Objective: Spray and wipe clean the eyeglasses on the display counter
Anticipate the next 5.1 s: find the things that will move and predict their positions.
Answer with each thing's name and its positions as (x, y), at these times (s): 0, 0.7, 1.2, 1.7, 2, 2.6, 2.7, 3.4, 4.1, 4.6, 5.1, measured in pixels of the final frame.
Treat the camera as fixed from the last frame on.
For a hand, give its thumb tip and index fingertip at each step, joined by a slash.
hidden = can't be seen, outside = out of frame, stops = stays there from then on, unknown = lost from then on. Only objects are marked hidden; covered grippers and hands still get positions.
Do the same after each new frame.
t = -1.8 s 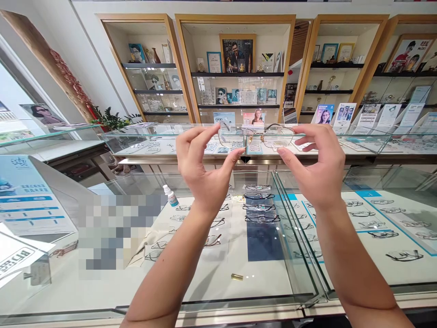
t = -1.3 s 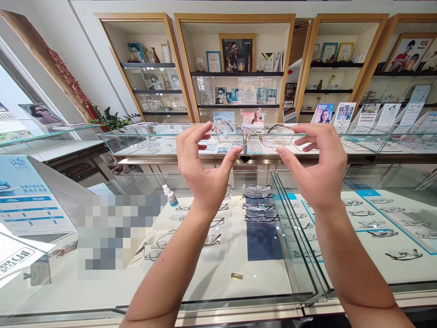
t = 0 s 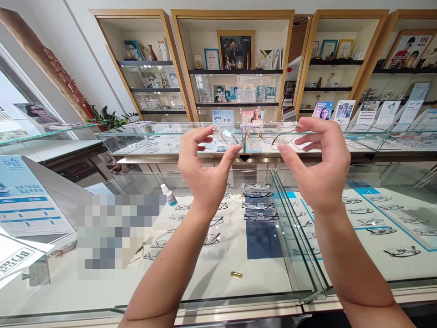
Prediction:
left hand: (239, 144)/(217, 128) (242, 148)/(214, 129) (243, 148)/(214, 130) (242, 148)/(212, 128) (239, 144)/(211, 126) (237, 144)/(206, 123) (237, 145)/(207, 122) (237, 145)/(210, 120) (239, 145)/(209, 124) (247, 151)/(213, 128) (241, 146)/(213, 124)
right hand: (284, 146)/(295, 121) (280, 148)/(286, 129) (279, 148)/(285, 128) (281, 148)/(285, 126) (286, 146)/(289, 123) (289, 145)/(291, 120) (289, 144)/(290, 122) (293, 141)/(293, 123) (299, 141)/(287, 126) (296, 138)/(284, 130) (297, 139)/(289, 128)

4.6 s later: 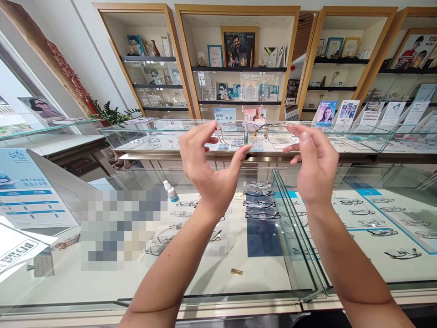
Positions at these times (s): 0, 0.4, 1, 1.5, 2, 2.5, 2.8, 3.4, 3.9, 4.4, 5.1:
gold wire-frame eyeglasses: (255, 135) (256, 133) (257, 131) (255, 135) (253, 132) (255, 134) (256, 135) (255, 143) (258, 152) (261, 155) (260, 148)
left hand: (251, 148)/(218, 124) (246, 143)/(217, 120) (245, 143)/(218, 121) (249, 150)/(217, 125) (243, 147)/(212, 120) (242, 148)/(222, 122) (243, 148)/(226, 124) (246, 144)/(227, 127) (250, 152)/(236, 131) (258, 161)/(245, 133) (269, 154)/(261, 163)
right hand: (302, 136)/(290, 128) (303, 137)/(295, 125) (303, 139)/(297, 123) (298, 137)/(289, 128) (298, 140)/(292, 128) (296, 137)/(294, 139) (296, 136)/(295, 140) (285, 138)/(282, 139) (274, 146)/(271, 145) (263, 155)/(266, 161) (261, 157)/(256, 160)

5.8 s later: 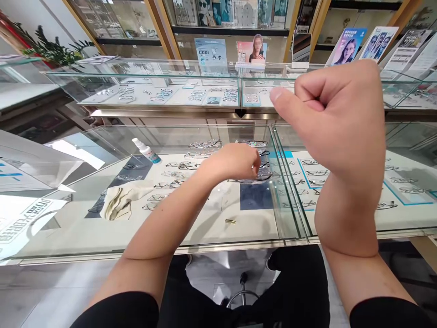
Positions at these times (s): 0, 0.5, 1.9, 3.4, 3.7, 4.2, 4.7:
gold wire-frame eyeglasses: (254, 179) (252, 191) stops
black-frame eyeglasses: (263, 165) (263, 165) hidden (235, 75) (235, 77) (245, 85) (235, 79)
left hand: (251, 174)/(253, 177) (247, 185)/(252, 188) unknown
right hand: (280, 100)/(337, 117) (262, 119)/(281, 132) (273, 132)/(284, 138) (292, 75)/(288, 76) (293, 74)/(302, 25) (255, 87)/(268, 84) (275, 90)/(270, 64)

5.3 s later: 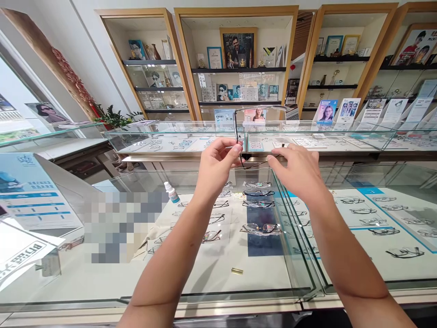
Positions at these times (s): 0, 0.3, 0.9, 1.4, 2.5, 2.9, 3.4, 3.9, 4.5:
black-frame eyeglasses: (240, 139) (254, 149) (273, 176) (276, 177) (248, 200) (248, 200) (257, 191) (259, 191) (261, 190)
small white spray bottle: (172, 193) (172, 193) (154, 189) (176, 180) (237, 200) (236, 199) (246, 206) (239, 201) (195, 191)
left hand: (245, 145)/(239, 149) (258, 155)/(252, 159) (182, 182)/(161, 173) (191, 180)/(186, 176) (239, 186)/(243, 203) (237, 186)/(243, 203) (251, 196)/(246, 213) (242, 186)/(243, 207) (185, 166)/(201, 187)
right hand: (267, 157)/(267, 161) (251, 167)/(245, 159) (267, 181)/(260, 176) (274, 180)/(267, 180) (249, 206)/(244, 211) (249, 206)/(245, 210) (257, 194)/(252, 197) (259, 192)/(255, 194) (263, 189)/(258, 192)

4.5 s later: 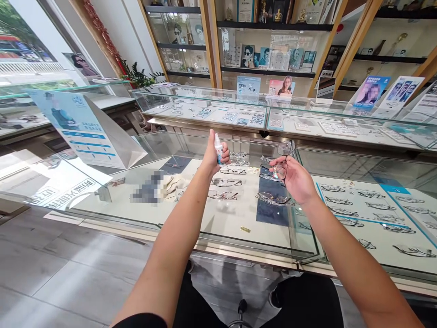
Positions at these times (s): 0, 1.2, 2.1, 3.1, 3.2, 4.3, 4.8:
black-frame eyeglasses: (283, 160) (280, 162) (287, 159) (291, 156) stops
small white spray bottle: (218, 150) (192, 150) stops
cream cleaning cloth: (171, 187) (171, 187) (169, 188) (259, 196) (259, 198) (262, 198) (255, 204)
left hand: (210, 126)/(222, 150) (201, 152)/(189, 148) (162, 183)/(158, 186) (264, 196)/(269, 187) (262, 201)/(269, 190) (266, 199)/(263, 198) (266, 203)/(264, 200)
right hand: (285, 160)/(279, 162) (282, 162)/(276, 164) (290, 156)/(285, 159) (295, 153)/(288, 155) stops

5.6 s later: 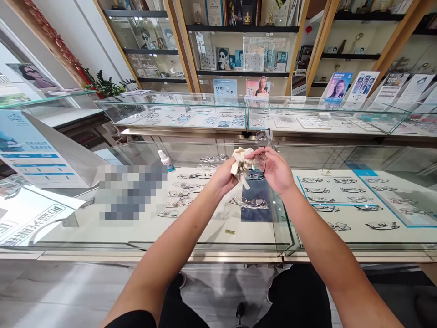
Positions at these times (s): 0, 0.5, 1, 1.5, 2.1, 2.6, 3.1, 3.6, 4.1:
black-frame eyeglasses: (262, 150) (279, 148) (283, 146) (289, 143) (290, 143) (285, 145) (289, 142) (301, 140) (303, 140)
cream cleaning cloth: (242, 164) (247, 168) (255, 180) (251, 189) (240, 187) (231, 192) (233, 189) (239, 177) (244, 177)
left hand: (244, 152)/(247, 152) (241, 162)/(246, 160) (253, 176)/(255, 181) (255, 189)/(252, 185) (240, 175)/(233, 182) (237, 186)/(226, 193) (228, 187)/(211, 191) (226, 180)/(211, 188) (219, 198)/(213, 196)
right hand: (264, 152)/(257, 154) (284, 142)/(278, 142) (290, 140)/(285, 141) (297, 138)/(292, 139) (298, 137)/(295, 136) (292, 138)/(288, 138) (296, 138)/(294, 137) (309, 134)/(309, 133) (312, 134)/(311, 131)

